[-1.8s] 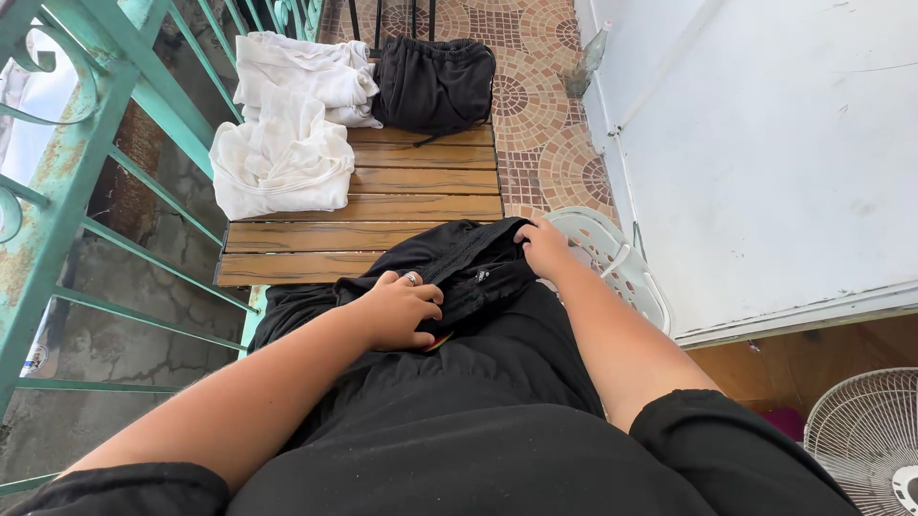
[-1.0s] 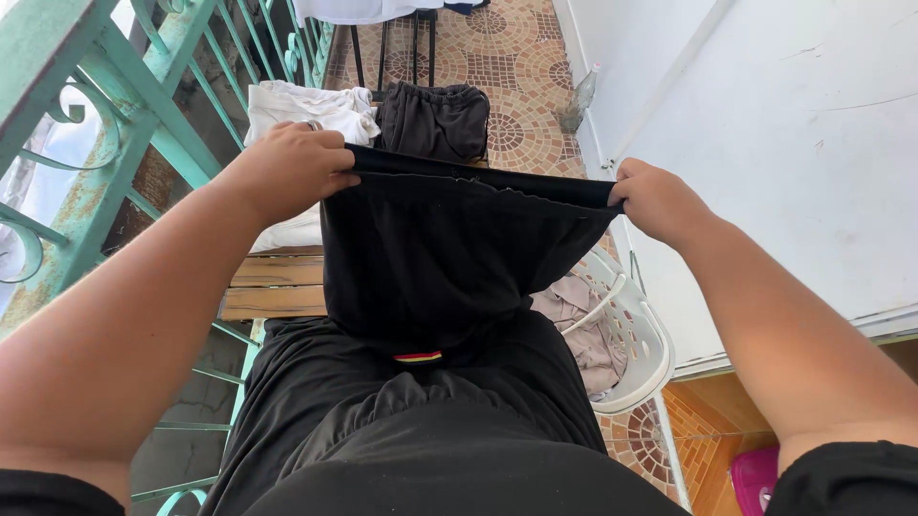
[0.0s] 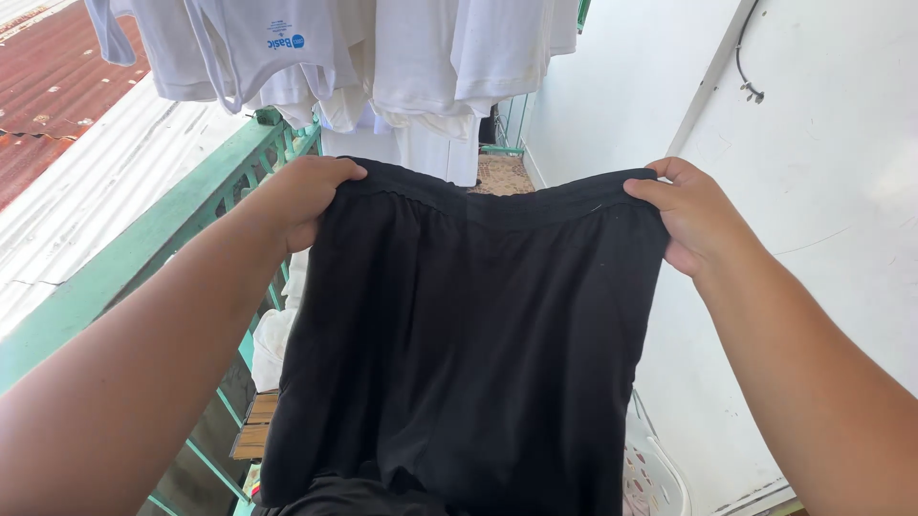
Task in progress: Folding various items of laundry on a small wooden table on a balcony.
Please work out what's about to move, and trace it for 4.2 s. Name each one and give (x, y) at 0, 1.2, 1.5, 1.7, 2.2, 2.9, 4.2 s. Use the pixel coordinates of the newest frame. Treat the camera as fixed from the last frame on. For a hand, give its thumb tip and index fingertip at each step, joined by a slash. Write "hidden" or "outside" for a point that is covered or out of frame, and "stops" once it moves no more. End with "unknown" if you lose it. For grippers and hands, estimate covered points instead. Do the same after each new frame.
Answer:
black sports shorts: (466, 337) (440, 271) (431, 307) (423, 367) (427, 411) (420, 396) (401, 389)
left hand: (358, 171)/(369, 177) (396, 183)/(380, 174) (397, 324)/(402, 300) (401, 486)/(416, 464) (398, 515)/(406, 503) (409, 511)/(419, 501) (404, 487)/(415, 473)
right hand: (628, 182)/(634, 172) (509, 204)/(511, 190) (530, 341)/(526, 314) (517, 482)/(510, 452) (504, 403)/(497, 423) (459, 390)/(468, 367) (472, 439)/(439, 438)

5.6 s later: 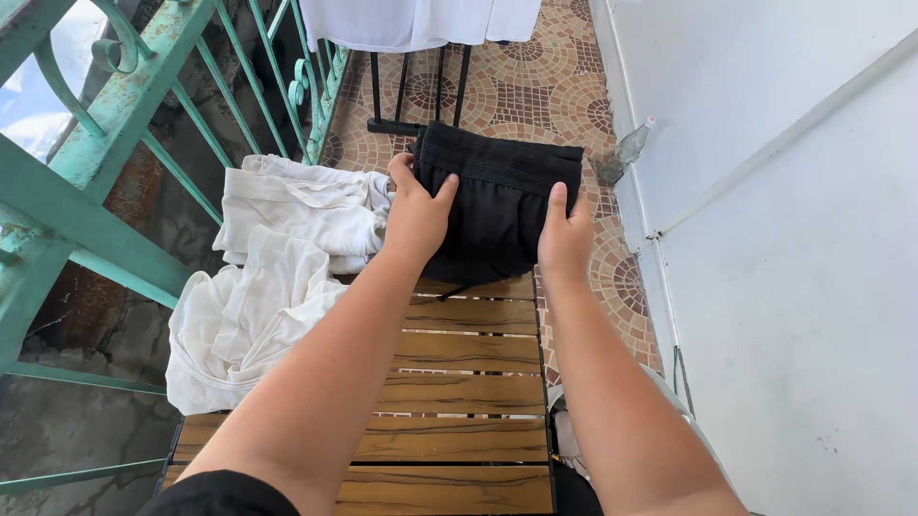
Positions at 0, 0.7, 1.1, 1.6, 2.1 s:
black sports shorts: (496, 193) (480, 215) (500, 223) stops
pale pink logo T-shirt: outside outside outside (656, 447) outside
left hand: (449, 181)/(407, 157) (422, 196)/(397, 170) (466, 287)/(453, 228) (476, 468)/(481, 354) (472, 455)/(479, 343)
right hand: (557, 188)/(551, 200) (536, 218)/(530, 236) (598, 410)/(603, 413) (562, 414)/(561, 394) (776, 426)/(792, 430)

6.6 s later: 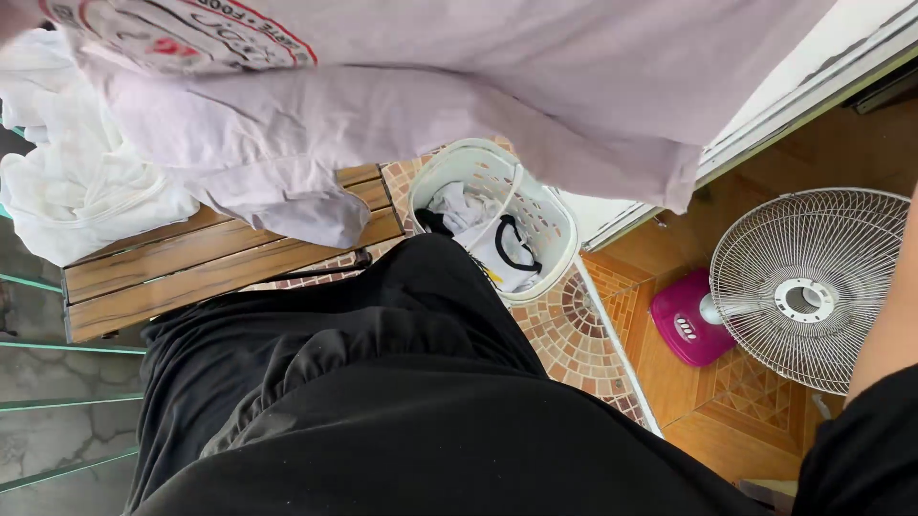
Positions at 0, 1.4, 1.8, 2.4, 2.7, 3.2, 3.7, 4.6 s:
pale pink logo T-shirt: hidden hidden hidden (307, 170) (287, 196) (297, 236) (280, 247) (214, 231)

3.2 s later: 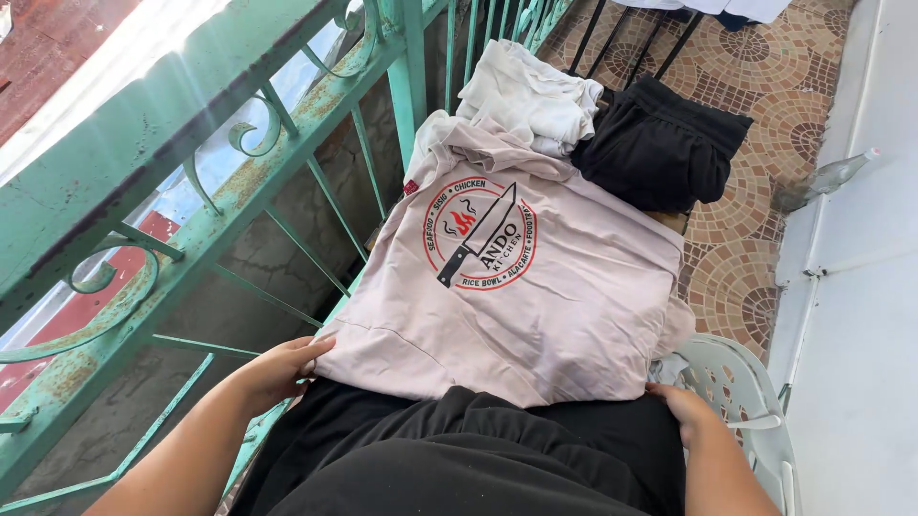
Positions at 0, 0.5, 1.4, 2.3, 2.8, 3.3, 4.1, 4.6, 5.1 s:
pale pink logo T-shirt: (509, 280) (492, 280) (504, 284) (570, 218) (522, 217) (497, 349) (525, 322) (534, 315) (576, 268)
left hand: (332, 342)/(332, 357) (313, 334)/(321, 325) (344, 275)/(372, 240) (467, 111)/(467, 0) (300, 87)/(279, 49) (149, 379)/(163, 354) (429, 159)/(423, 180) (352, 252)/(350, 256) (360, 127)/(357, 129)
right hand: (653, 388)/(644, 392) (648, 347)/(634, 340) (500, 412)/(503, 381) (748, 357)/(751, 348) (854, 383)/(853, 385) outside (881, 496)/(805, 447) (764, 495)/(764, 477) outside/(849, 493)

